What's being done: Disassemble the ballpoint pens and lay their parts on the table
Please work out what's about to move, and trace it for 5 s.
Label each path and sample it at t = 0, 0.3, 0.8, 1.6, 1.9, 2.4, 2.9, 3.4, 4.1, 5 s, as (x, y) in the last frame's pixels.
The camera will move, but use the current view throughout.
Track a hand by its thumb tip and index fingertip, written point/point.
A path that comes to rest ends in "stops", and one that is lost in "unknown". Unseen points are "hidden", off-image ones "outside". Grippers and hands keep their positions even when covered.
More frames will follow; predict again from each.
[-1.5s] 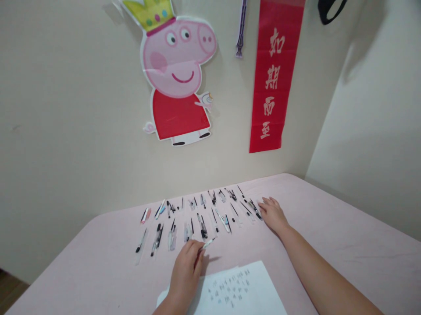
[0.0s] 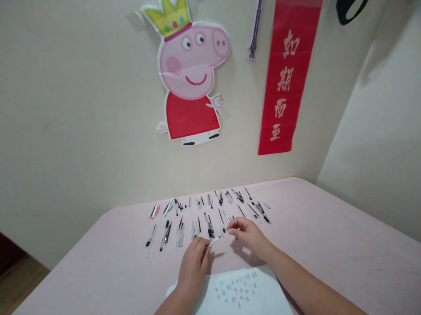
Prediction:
white and pale blue pen: (212, 242) (213, 242) (213, 245) (214, 247) (215, 246) (215, 247) (215, 247) (215, 248) (210, 246) (261, 245)
small pale pen tip cone: (227, 230) (225, 234) (222, 240) (223, 243) (223, 242) (224, 243) (224, 243) (225, 245) hidden hidden
left hand: (210, 248)/(213, 247) (210, 248)/(214, 248) (212, 250)/(216, 250) (210, 253)/(217, 251) (211, 253)/(217, 252) (211, 253)/(217, 252) (211, 253)/(217, 252) (211, 252)/(216, 253) (210, 248)/(213, 248) (243, 304)/(248, 297)
right hand: (228, 230)/(229, 229) (225, 235)/(226, 234) (223, 241)/(222, 241) (223, 243)/(224, 246) (224, 239)/(227, 247) (224, 243)/(227, 248) (226, 245)/(226, 246) (227, 247)/(226, 249) (223, 255)/(211, 243) (241, 237)/(235, 241)

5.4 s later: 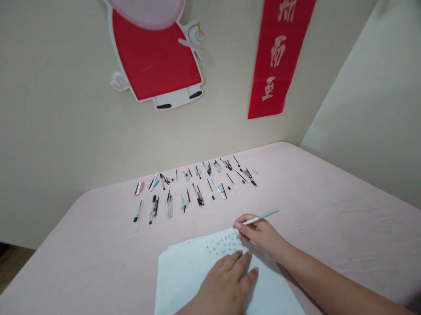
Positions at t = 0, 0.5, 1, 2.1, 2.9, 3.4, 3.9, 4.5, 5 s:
white and pale blue pen: (259, 218) (265, 226) (264, 227) (264, 226) (267, 222) (276, 204) (262, 173) (258, 171) (244, 191)
light blue pen cap: (255, 171) (255, 171) (255, 171) (255, 171) (255, 171) (255, 171) (255, 171) (254, 171) (239, 184)
left hand: (256, 313)/(259, 272) (259, 306)/(256, 257) (262, 307)/(256, 256) (262, 306)/(255, 255) (260, 306)/(255, 256) (235, 249)/(240, 250) (223, 229)/(224, 236) (220, 227)/(221, 229) (219, 225)/(219, 225)
right hand: (235, 223)/(235, 228) (251, 235)/(251, 237) (251, 234)/(250, 237) (252, 234)/(252, 238) (251, 231)/(253, 234) (264, 192)/(259, 188) (258, 171)/(260, 165) (256, 171)/(258, 165) (238, 184)/(237, 175)

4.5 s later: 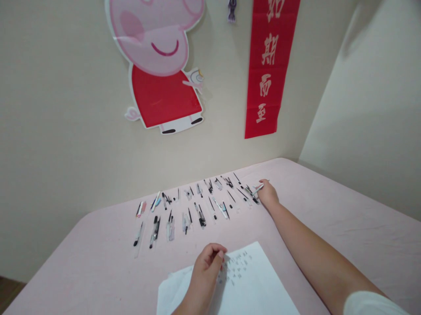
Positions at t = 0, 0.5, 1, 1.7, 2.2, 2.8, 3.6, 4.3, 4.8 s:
white and pale blue pen: (259, 188) (245, 210) (226, 257) (234, 229) (230, 233) (229, 235) (218, 225) (254, 184) (249, 178)
light blue pen cap: (255, 188) (240, 203) (227, 217) (207, 241) (211, 245) (215, 246) (208, 236) hidden hidden
left hand: (224, 250)/(225, 253) (222, 248)/(222, 248) (215, 242)/(219, 235) (208, 244)/(213, 237) (213, 247)/(217, 239) (213, 251)/(219, 240) (210, 242)/(210, 233) (211, 244)/(214, 244) (212, 245)/(215, 247)
right hand: (258, 188)/(259, 182) (239, 202)/(238, 193) (216, 244)/(208, 237) (225, 224)/(211, 235) (221, 229)/(207, 233) (221, 230)/(203, 236) (229, 207)/(230, 209) (258, 189)/(255, 185) (255, 185)/(253, 186)

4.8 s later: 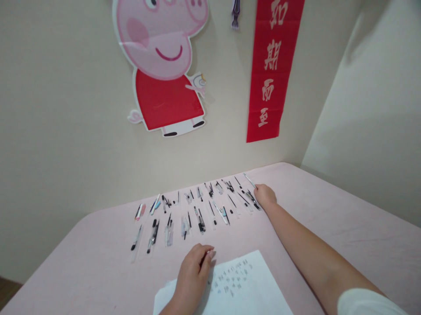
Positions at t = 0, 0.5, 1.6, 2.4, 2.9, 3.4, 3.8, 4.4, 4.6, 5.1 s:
clear pen barrel with black grip: (253, 201) (253, 201) (253, 201) (255, 203) (237, 221) (223, 258) (215, 259) (212, 256) (212, 256) (207, 254)
left hand: (211, 251)/(215, 253) (212, 253)/(215, 254) (213, 259)/(219, 259) (215, 259)/(220, 257) (212, 261)/(220, 251) (216, 262)/(221, 252) (213, 260)/(220, 253) (211, 257)/(217, 257) (211, 257)/(217, 256) (209, 252)/(213, 248)
right hand: (257, 190)/(254, 190) (256, 188)/(255, 187) (257, 203)/(258, 204) (258, 205)/(259, 208) (244, 216)/(243, 219) (228, 256)/(226, 256) (230, 229)/(231, 234) (262, 204)/(260, 201) (264, 204)/(261, 202) (256, 202)/(252, 199)

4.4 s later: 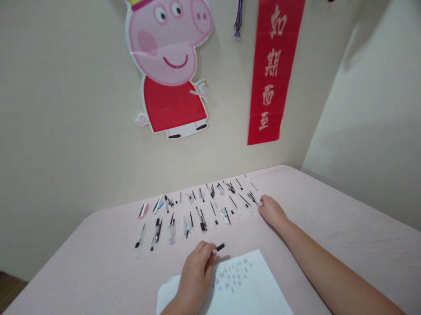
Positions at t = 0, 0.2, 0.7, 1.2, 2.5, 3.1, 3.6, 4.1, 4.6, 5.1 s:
thin pen ink refill: hidden hidden (257, 189) (231, 221) (228, 228) (219, 235) (219, 234) (219, 235) stops
silver pen tip cone: hidden hidden hidden hidden hidden hidden (259, 204) (236, 215) (225, 232) (224, 235)
left hand: (212, 255)/(219, 255) (212, 255)/(218, 254) (210, 250)/(214, 247) stops
right hand: (262, 206)/(260, 203) (264, 206)/(262, 203) (256, 204)/(253, 200) (228, 221)/(231, 222) (220, 240)/(214, 241) (259, 202)/(256, 200) (260, 204)/(258, 205) (238, 216)/(235, 217) (225, 235)/(225, 233) (224, 240)/(224, 237)

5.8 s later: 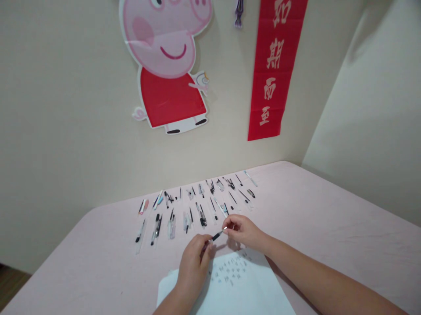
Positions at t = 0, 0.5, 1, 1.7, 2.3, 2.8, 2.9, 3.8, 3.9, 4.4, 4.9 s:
silver pen tip cone: (224, 229) (223, 231) (219, 238) (219, 239) (218, 242) (219, 242) (220, 242) (220, 244) (220, 243) (221, 245) (225, 231)
left hand: (210, 245)/(213, 241) (211, 245)/(213, 244) (210, 252)/(220, 241) (208, 253)/(219, 242) (215, 249)/(218, 247) (215, 250)/(220, 248) (215, 250)/(219, 247) (214, 250)/(220, 247) (214, 250)/(220, 247) (213, 250)/(220, 248) (212, 247)/(215, 240)
right hand: (223, 232)/(224, 232) (223, 232)/(225, 232) (222, 241)/(220, 241) (222, 240)/(220, 240) (223, 244)/(218, 244) (220, 242)/(223, 249) (220, 245)/(220, 245) (222, 245)/(221, 249) (221, 244)/(222, 250) (222, 246)/(222, 250) (222, 232)/(226, 234)

